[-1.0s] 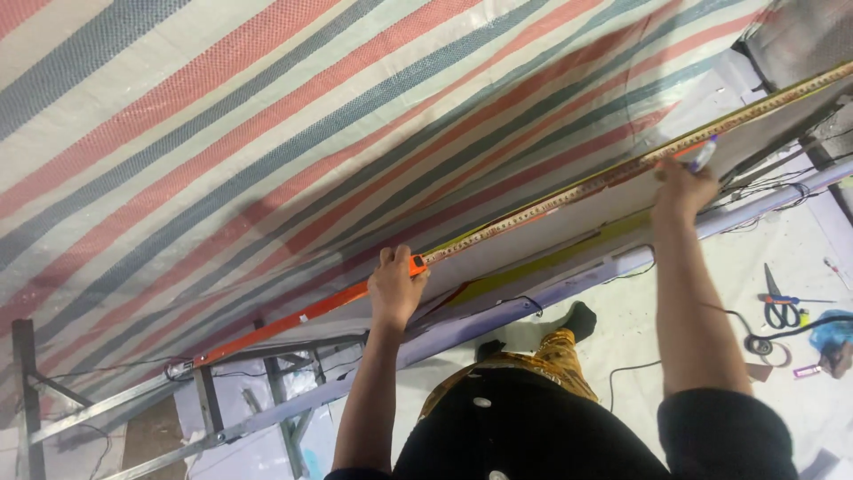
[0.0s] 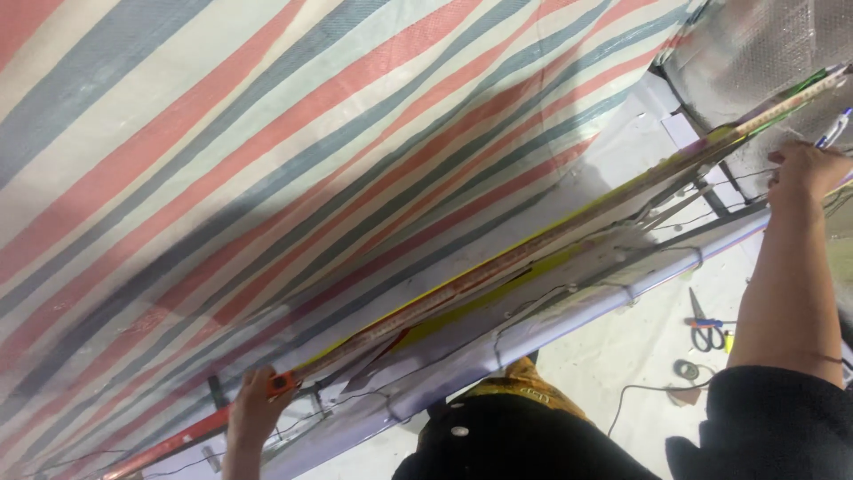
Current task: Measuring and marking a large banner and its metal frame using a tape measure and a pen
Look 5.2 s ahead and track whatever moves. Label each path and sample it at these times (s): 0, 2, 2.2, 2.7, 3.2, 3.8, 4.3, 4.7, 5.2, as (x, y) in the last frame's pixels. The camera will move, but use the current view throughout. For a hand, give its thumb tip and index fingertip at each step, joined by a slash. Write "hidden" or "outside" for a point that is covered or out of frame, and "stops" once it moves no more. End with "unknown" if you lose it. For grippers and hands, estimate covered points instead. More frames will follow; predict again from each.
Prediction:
orange tape measure: (280, 384) (371, 353) (344, 381) (288, 449) (309, 470) outside outside outside outside
blue and white pen: (833, 131) hidden (458, 272) (326, 406) outside outside outside outside outside
left hand: (294, 390)/(277, 383) (385, 357)/(362, 348) (361, 387)/(335, 378) (301, 449)/(280, 441) outside/(307, 466) outside outside outside outside
right hand: (784, 146)/(799, 142) (569, 183)/(570, 195) (418, 281)/(433, 292) (308, 431)/(310, 419) outside/(327, 469) outside outside outside outside

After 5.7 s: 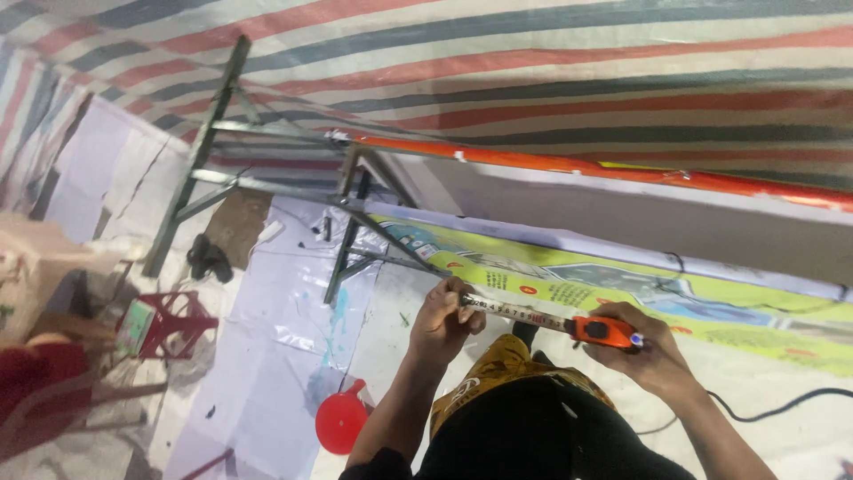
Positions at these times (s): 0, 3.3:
orange tape measure: (602, 332) (487, 132)
blue and white pen: (640, 343) (539, 154)
left hand: (467, 302)/(458, 311) (216, 120)/(219, 130)
right hand: (590, 350)/(594, 319) (515, 155)/(540, 136)

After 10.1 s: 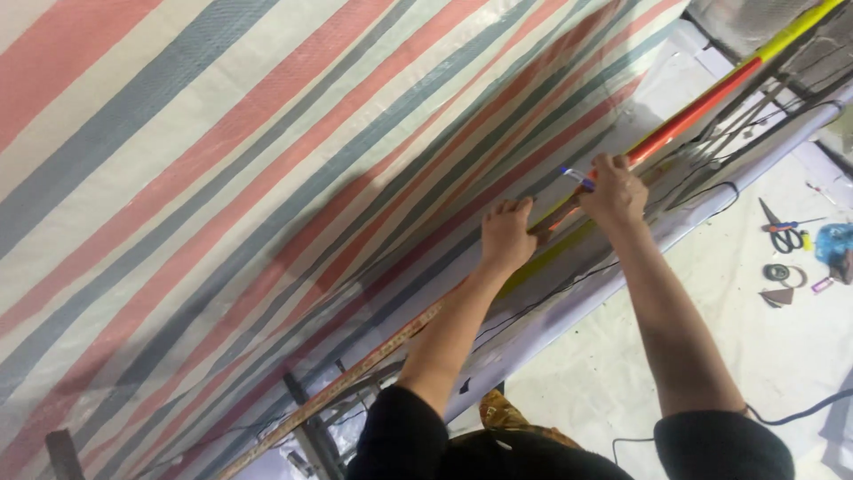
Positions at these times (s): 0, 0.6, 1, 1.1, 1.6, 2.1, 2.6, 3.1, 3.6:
blue and white pen: (578, 177) (574, 177) (584, 173) (585, 172) (661, 170) (609, 202) (609, 200) (628, 191) (610, 172)
left hand: (537, 235)/(534, 198) (576, 201)/(576, 189) (581, 194)/(582, 177) (582, 194)/(581, 178) (587, 203)/(570, 193) (581, 201)/(579, 192) (581, 200)/(579, 190) (584, 200)/(575, 184) (578, 199)/(579, 181)
right hand: (582, 194)/(594, 167) (580, 198)/(588, 168) (581, 187)/(591, 164) (579, 179)/(593, 161) (624, 174)/(611, 177) (584, 206)/(584, 197) (581, 199)/(584, 194) (590, 190)/(592, 187) (580, 195)/(600, 162)

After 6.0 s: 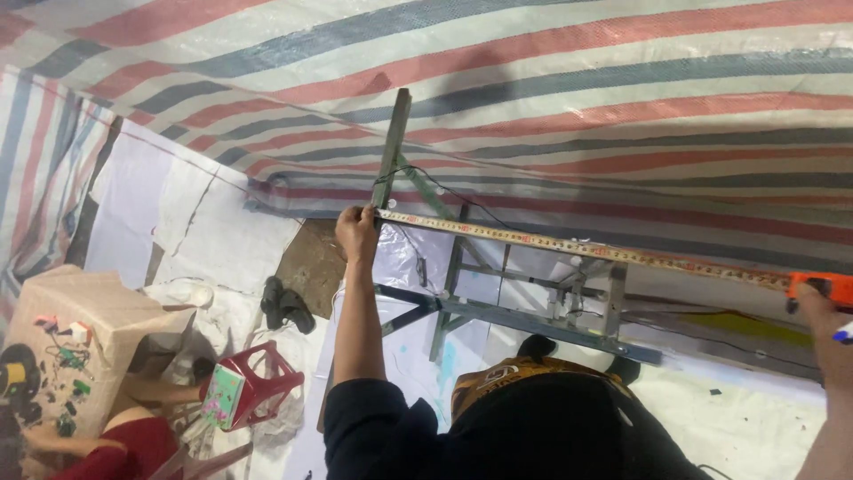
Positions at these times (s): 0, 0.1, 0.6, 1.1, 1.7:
orange tape measure: (821, 289) (784, 278) (693, 272) (685, 317) (640, 351)
blue and white pen: (844, 332) (810, 306) (720, 291) (719, 336) (671, 362)
left hand: (369, 206)/(369, 217) (369, 207)/(374, 215) (354, 225)/(357, 234) (358, 276)/(361, 286) (339, 282)/(344, 295)
right hand: (791, 281)/(814, 310) (754, 274)/(803, 275) (670, 277)/(730, 247) (664, 315)/(717, 293) (625, 358)/(670, 335)

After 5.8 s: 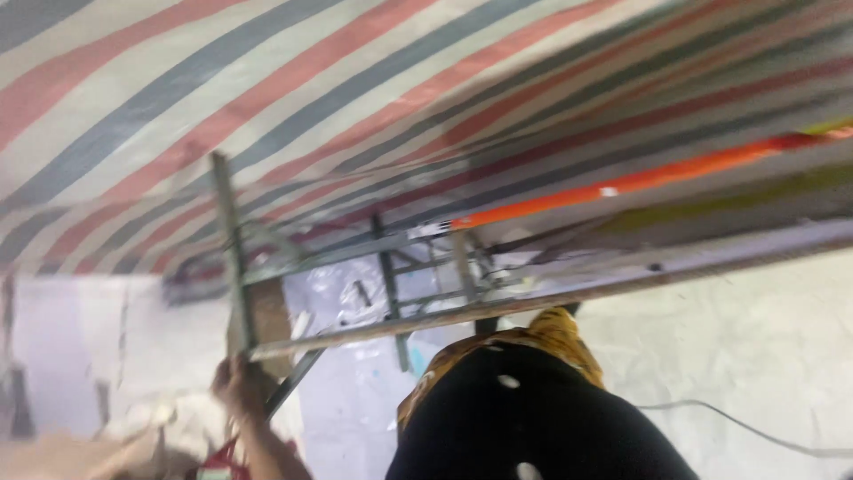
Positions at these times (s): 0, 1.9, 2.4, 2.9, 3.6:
orange tape measure: (852, 244) (715, 269) (814, 233) outside outside
left hand: (237, 352)/(247, 361) (233, 356)/(240, 352) (237, 365)/(223, 363) (446, 300)/(421, 279) (736, 262)/(741, 236)

